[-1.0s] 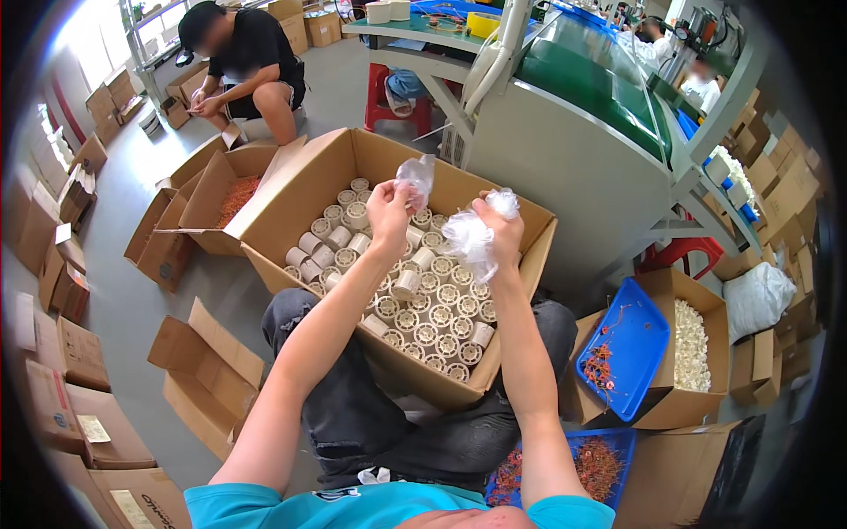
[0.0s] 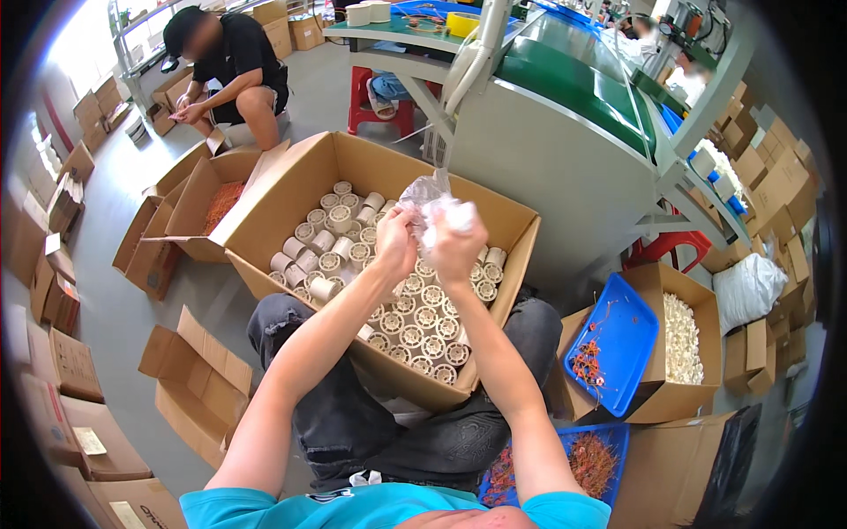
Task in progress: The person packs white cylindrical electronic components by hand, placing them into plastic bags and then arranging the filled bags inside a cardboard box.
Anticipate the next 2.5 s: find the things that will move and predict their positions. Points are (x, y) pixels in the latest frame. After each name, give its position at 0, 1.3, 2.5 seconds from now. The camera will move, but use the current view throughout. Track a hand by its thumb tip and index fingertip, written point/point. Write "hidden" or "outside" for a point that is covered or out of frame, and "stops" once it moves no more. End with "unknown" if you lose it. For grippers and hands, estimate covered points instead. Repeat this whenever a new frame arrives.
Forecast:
small clear plastic bag: (421, 197) (382, 210) (405, 191)
bunch of crumpled plastic bags: (450, 222) (395, 237) (427, 233)
left hand: (412, 211)/(415, 205) (389, 206)/(389, 206) (408, 192)/(407, 190)
right hand: (435, 214)/(445, 210) (382, 241)/(402, 208) (413, 233)/(409, 206)

